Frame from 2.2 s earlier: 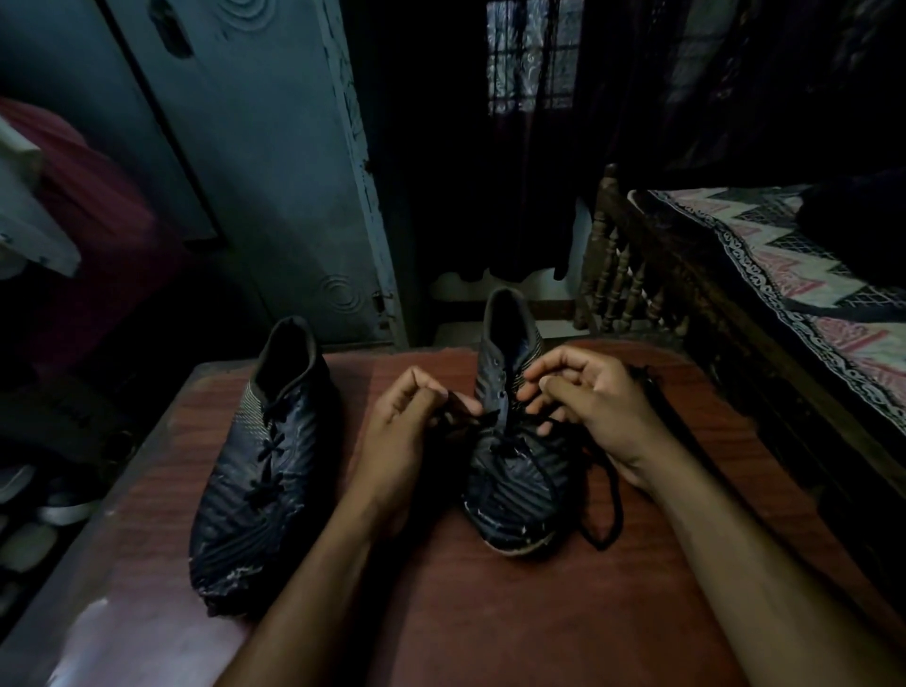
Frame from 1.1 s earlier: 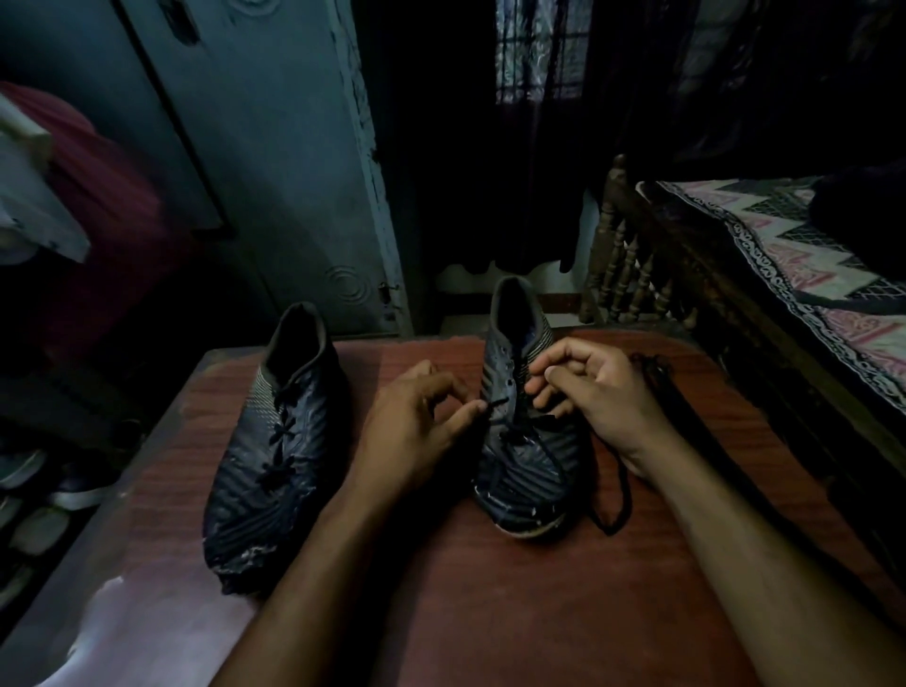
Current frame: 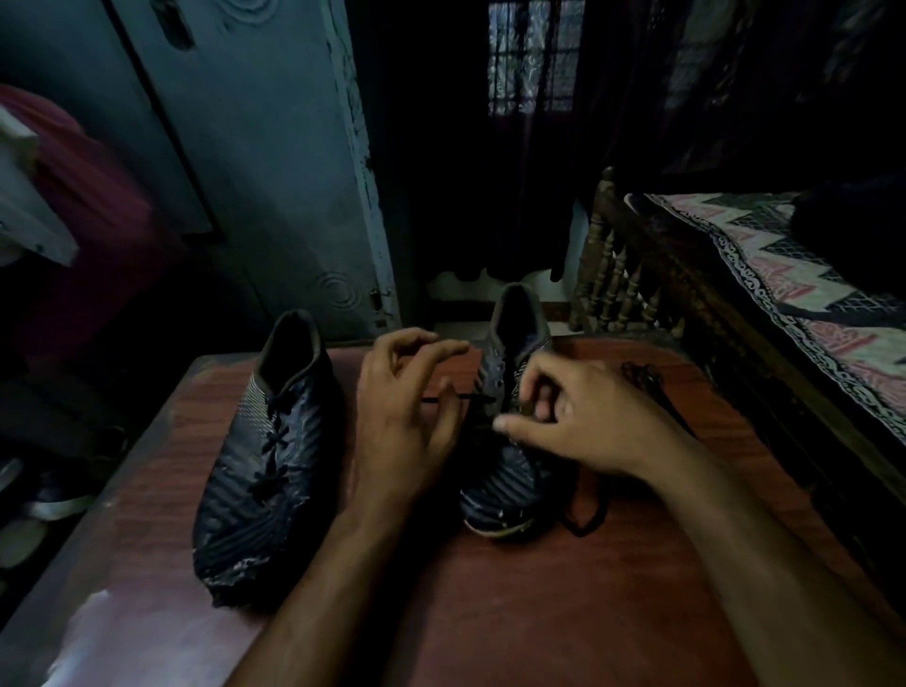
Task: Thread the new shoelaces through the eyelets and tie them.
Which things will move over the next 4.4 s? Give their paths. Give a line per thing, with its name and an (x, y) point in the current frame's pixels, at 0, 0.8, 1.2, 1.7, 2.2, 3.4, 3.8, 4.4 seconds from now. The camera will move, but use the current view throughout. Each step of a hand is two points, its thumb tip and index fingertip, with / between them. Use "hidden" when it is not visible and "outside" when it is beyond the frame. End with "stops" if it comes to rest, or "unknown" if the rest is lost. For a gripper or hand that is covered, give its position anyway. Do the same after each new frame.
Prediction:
dark striped sports shoe: (510, 432) (529, 432) (504, 424) (509, 434) (502, 423) (503, 423) (508, 426) (504, 437)
black shoelace: (493, 405) (521, 378) (516, 365) (509, 394) (474, 388) (495, 406) (501, 411) (498, 422)
left hand: (448, 381)/(456, 347) (520, 414)/(533, 352) (456, 362)/(472, 389) (509, 404)/(517, 375) (375, 375)/(395, 374) (475, 400)/(489, 409) (497, 414)/(502, 400) (495, 403)/(478, 405)
right hand: (496, 423)/(525, 398) (529, 328)/(553, 368) (645, 288)/(645, 325) (511, 360)/(538, 402) (568, 326)/(574, 378) (509, 399)/(497, 354) (516, 385)/(547, 368) (533, 387)/(542, 373)

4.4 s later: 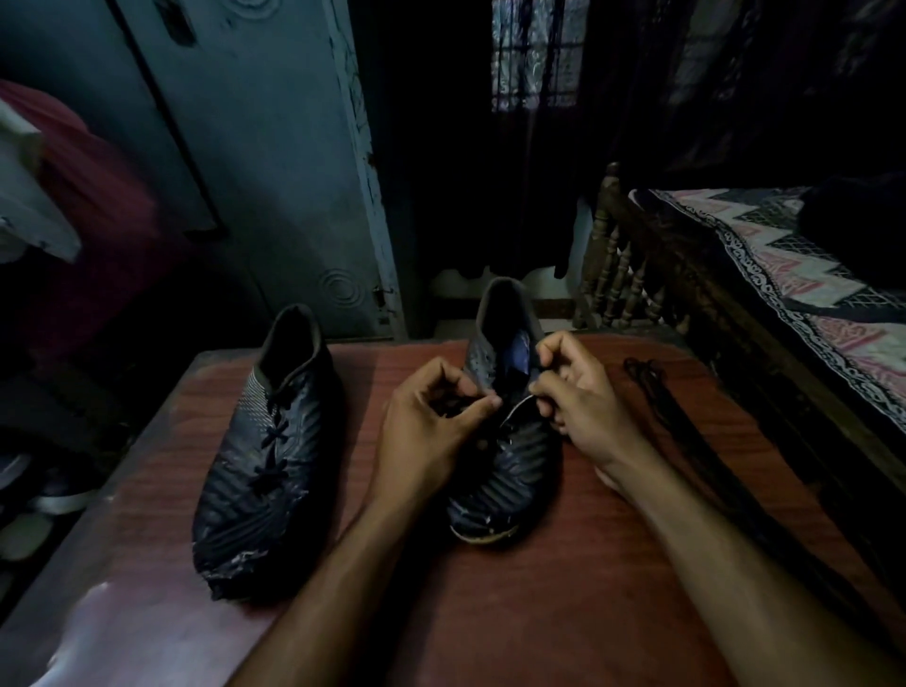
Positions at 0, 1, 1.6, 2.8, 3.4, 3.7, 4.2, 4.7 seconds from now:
dark striped sports shoe: (504, 432) (496, 436) (493, 423) (485, 412) (490, 412) (488, 413) (492, 417) (480, 420)
black shoelace: (498, 418) (496, 417) (502, 394) (504, 395) (543, 384) (548, 380) (495, 399) (448, 386)
left hand: (496, 399)/(478, 400) (491, 410)/(486, 395) (488, 410)/(481, 370) (429, 376)/(446, 337) (440, 400)/(456, 350) (445, 400)/(458, 363) (442, 378)/(457, 371) (426, 376)/(465, 315)
right hand: (534, 383)/(543, 369) (508, 403)/(526, 354) (525, 377)/(519, 380) (535, 347)/(564, 347) (629, 315)/(613, 318) (611, 316)/(599, 328) (522, 376)/(539, 363) (465, 392)/(486, 369)

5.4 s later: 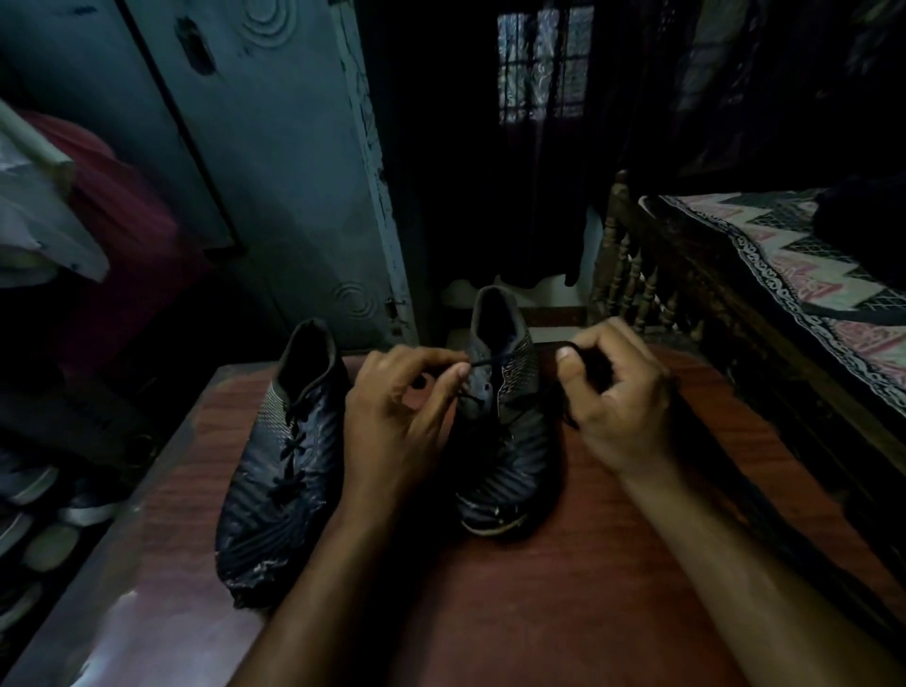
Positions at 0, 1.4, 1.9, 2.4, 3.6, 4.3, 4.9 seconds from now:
dark striped sports shoe: (503, 428) (512, 429) (514, 430) (523, 430) (512, 441) (503, 443) (503, 441)
black shoelace: (495, 390) (528, 407) (529, 408) (533, 415) (508, 416) (497, 423) (485, 406)
left hand: (463, 365)/(465, 363) (496, 411)/(496, 370) (499, 414)/(498, 378) (511, 419)/(511, 386) (474, 393)/(486, 382) (487, 418)/(479, 397) (391, 379)/(409, 379)
right hand: (573, 342)/(572, 360) (526, 384)/(525, 365) (517, 392)/(523, 383) (521, 389)/(531, 388) (494, 410)/(506, 384) (493, 409)/(503, 401) (517, 388)/(512, 389)

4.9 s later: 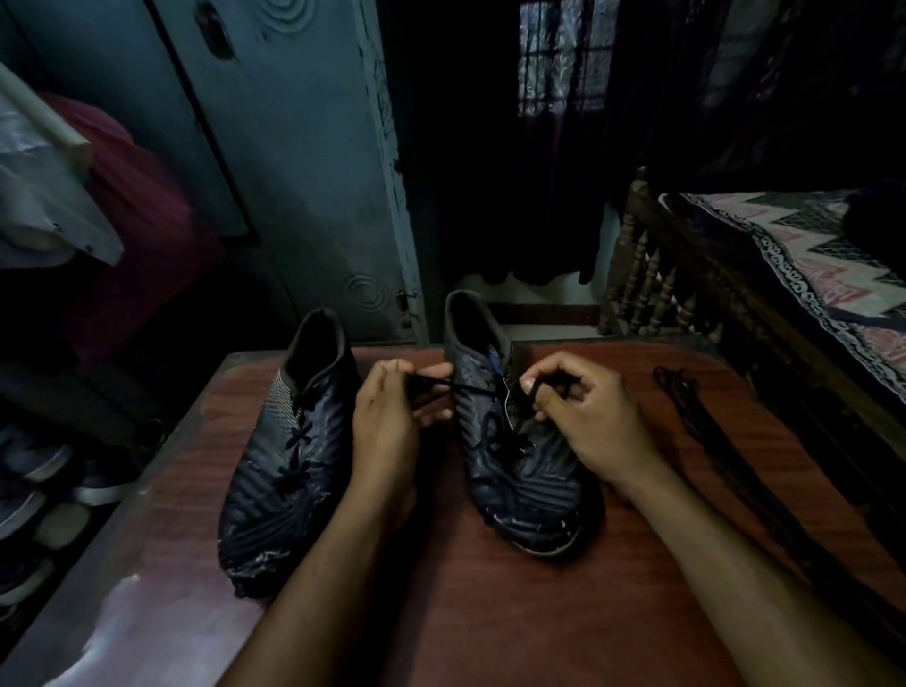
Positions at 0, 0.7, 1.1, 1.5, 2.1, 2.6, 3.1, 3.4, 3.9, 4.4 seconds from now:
left hand: (400, 371)/(418, 372) (455, 408)/(470, 378) (463, 385)/(468, 386) (486, 405)/(488, 375) (418, 364)/(431, 364) (486, 399)/(489, 386) (480, 397)/(480, 401) (467, 385)/(463, 393) (495, 404)/(504, 395) (494, 397)/(499, 403)
right hand: (529, 385)/(524, 386) (537, 377)/(533, 409) (524, 377)/(517, 396) (529, 367)/(525, 408) (528, 373)/(524, 414) (507, 383)/(514, 418) (515, 390)/(510, 400) (515, 387)/(507, 399) (510, 391)/(510, 406) (514, 390)/(506, 399)

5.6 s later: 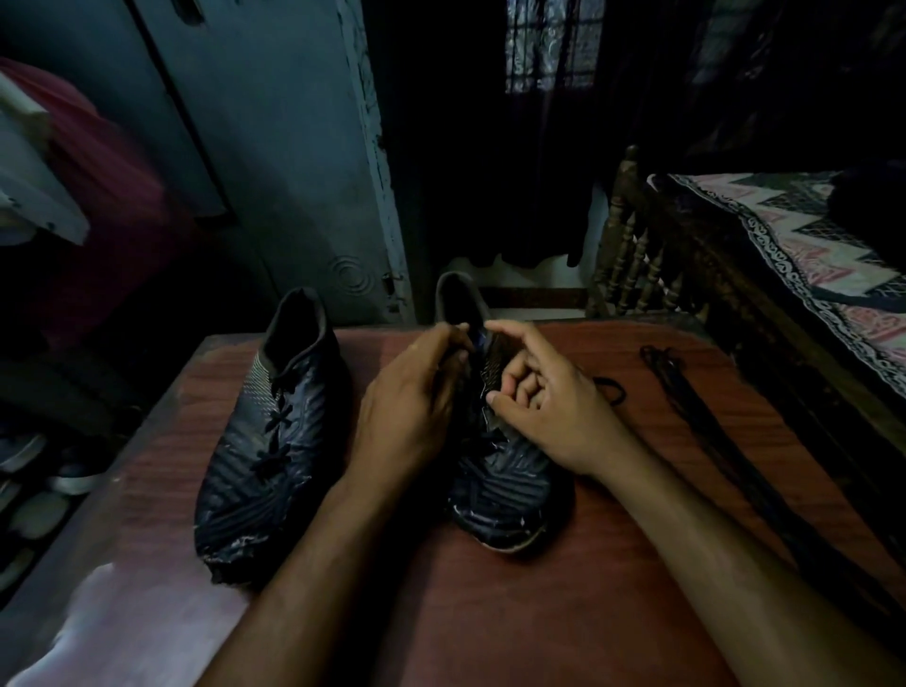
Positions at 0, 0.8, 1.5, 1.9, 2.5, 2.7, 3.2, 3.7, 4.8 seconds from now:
dark striped sports shoe: (493, 429) (476, 447) (471, 449) (485, 427) (489, 421) (485, 422) (484, 414) (481, 418) (454, 430)
black shoelace: (481, 401) (466, 411) (462, 409) (470, 385) (491, 392) (491, 390) (493, 396) (417, 369) (482, 364)
left hand: (461, 355)/(471, 343) (433, 341)/(450, 346) (444, 337)/(445, 337) (414, 339)/(423, 313) (458, 372)/(471, 342) (470, 374)/(475, 332) (471, 373)/(471, 332) (476, 372)/(467, 331) (457, 342)/(459, 320)
right hand: (486, 393)/(484, 329) (482, 385)/(501, 358) (478, 390)/(493, 361) (499, 371)/(514, 343) (513, 398)/(517, 387) (514, 396)/(524, 396) (540, 405)/(555, 445) (411, 263)/(380, 290) (460, 303)/(454, 308)

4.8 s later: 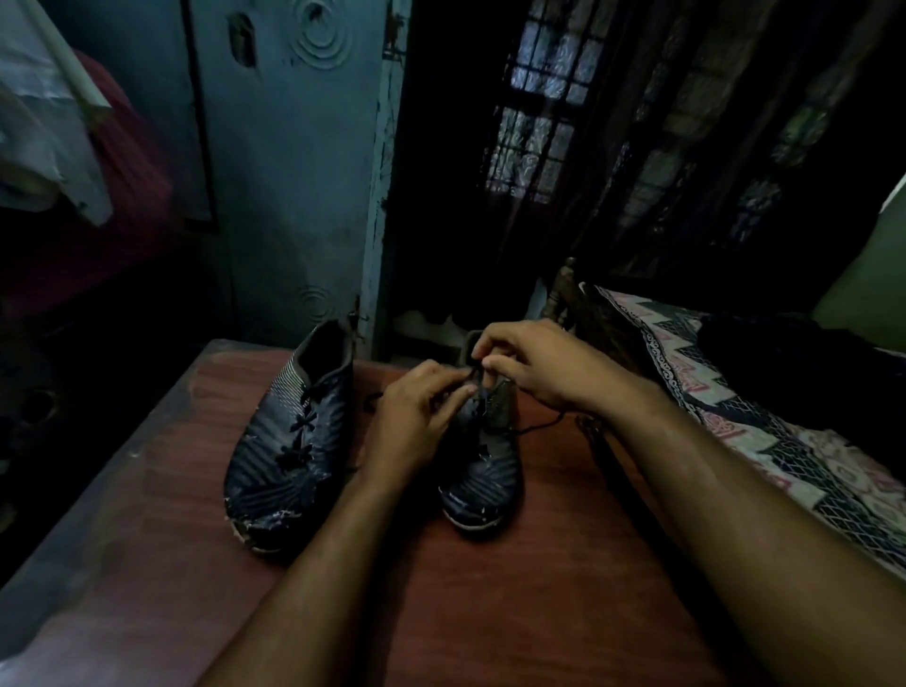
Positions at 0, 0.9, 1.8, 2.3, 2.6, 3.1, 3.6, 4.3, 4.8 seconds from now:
black shoelace: (488, 404) (489, 424) (470, 424) (470, 425) (467, 427) (468, 428) (465, 427) (469, 428) (477, 423)
left hand: (473, 385)/(473, 369) (427, 384)/(435, 375) (460, 405)/(463, 375) (464, 417)/(468, 357) (469, 415)/(462, 354) (469, 415)/(474, 386) (460, 415)/(469, 389) (459, 397)/(469, 388) (449, 387)/(462, 385)
right hand: (483, 358)/(476, 361) (560, 437)/(561, 440) (481, 420)/(484, 413) (475, 415)/(473, 408) (473, 419)/(472, 411) (484, 418)/(491, 418) (473, 422)/(475, 413) (507, 398)/(513, 402) (551, 384)/(560, 388)

